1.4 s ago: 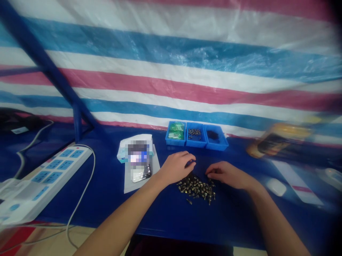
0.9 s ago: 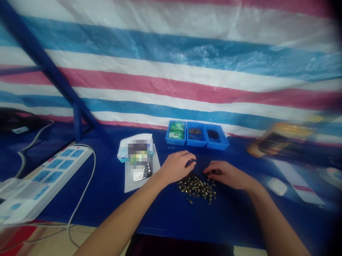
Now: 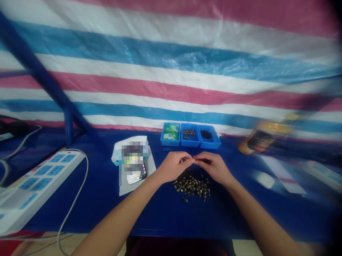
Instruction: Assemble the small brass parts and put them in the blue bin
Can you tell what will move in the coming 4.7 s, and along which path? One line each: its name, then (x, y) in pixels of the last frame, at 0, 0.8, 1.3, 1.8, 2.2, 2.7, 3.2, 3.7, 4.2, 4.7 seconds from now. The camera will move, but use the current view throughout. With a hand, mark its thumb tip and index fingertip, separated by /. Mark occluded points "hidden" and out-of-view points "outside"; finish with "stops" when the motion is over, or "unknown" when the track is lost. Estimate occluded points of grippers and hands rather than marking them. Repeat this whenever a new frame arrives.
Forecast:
right hand: (197, 161)/(194, 160) (199, 154)/(204, 165) (203, 151)/(200, 148) (202, 175)/(201, 177) (203, 174)/(203, 175) (205, 171)/(201, 172) stops

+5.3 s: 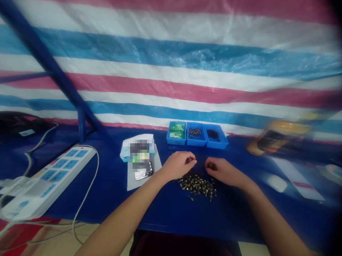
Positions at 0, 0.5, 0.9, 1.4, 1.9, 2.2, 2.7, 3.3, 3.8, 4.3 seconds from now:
left hand: (196, 161)/(196, 162) (196, 162)/(196, 162) (196, 162)/(196, 162) (196, 163)/(196, 162) (192, 164)/(193, 164) (190, 162)/(193, 163) (188, 163)/(191, 163) (188, 163)/(194, 163) (188, 161)/(195, 162) (189, 158)/(196, 158)
right hand: (210, 170)/(207, 171) (209, 170)/(207, 171) (209, 170)/(207, 171) (207, 169)/(207, 170) (203, 166)/(206, 168) stops

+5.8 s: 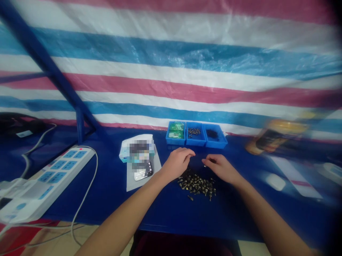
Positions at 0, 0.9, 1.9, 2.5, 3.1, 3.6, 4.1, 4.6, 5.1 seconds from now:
small black ring: hidden hidden hidden hidden hidden hidden (197, 131) (194, 150) (192, 152)
left hand: (190, 155)/(197, 156) (189, 154)/(196, 155) (189, 154)/(195, 155) (189, 154)/(196, 155) (189, 154)/(196, 155) (189, 154)/(195, 155) (189, 154)/(195, 155) (185, 149)/(191, 149) (187, 150)/(193, 151)
right hand: (203, 160)/(210, 168) (213, 138)/(210, 137) (219, 136)/(216, 137) (218, 135)/(215, 136) (218, 136)/(214, 135) (216, 137)/(213, 136) (196, 130)/(199, 130) (195, 150)/(195, 151) (194, 155)/(193, 157)

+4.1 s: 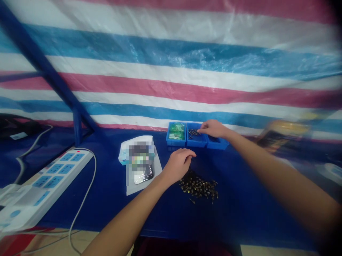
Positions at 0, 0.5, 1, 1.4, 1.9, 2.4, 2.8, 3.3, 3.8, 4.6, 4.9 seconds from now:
small black ring: (197, 132) (195, 152) (194, 154) (194, 154) hidden hidden hidden hidden hidden hidden hidden
left hand: (190, 156)/(197, 157) (186, 151)/(192, 150) (188, 152)/(194, 153) (189, 153)/(195, 154) (189, 152)/(194, 153) (188, 154)/(194, 153) (187, 156)/(192, 155) (188, 162)/(191, 161) stops
right hand: (197, 131)/(199, 130) (196, 152)/(196, 152) (195, 157)/(194, 159) (196, 157)/(193, 158) (202, 149)/(203, 158) (204, 151)/(201, 150) (214, 145)/(212, 144) (197, 166)/(197, 162) (195, 169)/(193, 170) (202, 156)/(197, 154) (201, 154)/(203, 158)

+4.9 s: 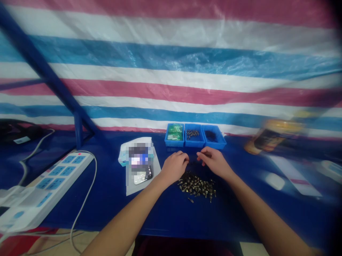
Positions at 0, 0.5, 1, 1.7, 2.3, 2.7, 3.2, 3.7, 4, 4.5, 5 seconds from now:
left hand: (187, 161)/(188, 162) (188, 156)/(190, 157) (186, 155)/(191, 156) (191, 156)/(194, 154) (191, 146)/(193, 140) (190, 146)/(191, 145) (190, 147)/(190, 148) stops
right hand: (198, 153)/(201, 158) (197, 154)/(196, 156) (201, 148)/(207, 161) (194, 159)/(192, 157) (199, 153)/(198, 152) (206, 146)/(205, 145) (204, 144)/(199, 143) (197, 142)/(197, 140) (198, 142)/(198, 142) (197, 139)/(196, 141) (196, 143)/(197, 145)

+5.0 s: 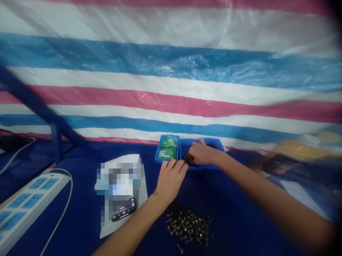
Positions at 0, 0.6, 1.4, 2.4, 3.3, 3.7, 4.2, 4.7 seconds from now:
left hand: (184, 171)/(188, 167) (183, 166)/(188, 159) (180, 163)/(182, 157) (186, 183)/(189, 175) (185, 179)/(187, 176) (182, 177)/(184, 174) (181, 185)/(183, 185) (185, 191)/(185, 187)
right hand: (193, 161)/(194, 163) (220, 145)/(221, 150) (217, 158)/(224, 151) (208, 170)/(210, 168) (203, 174)/(207, 186) (212, 167)/(211, 165) (196, 187)/(194, 183) (194, 190)/(186, 185)

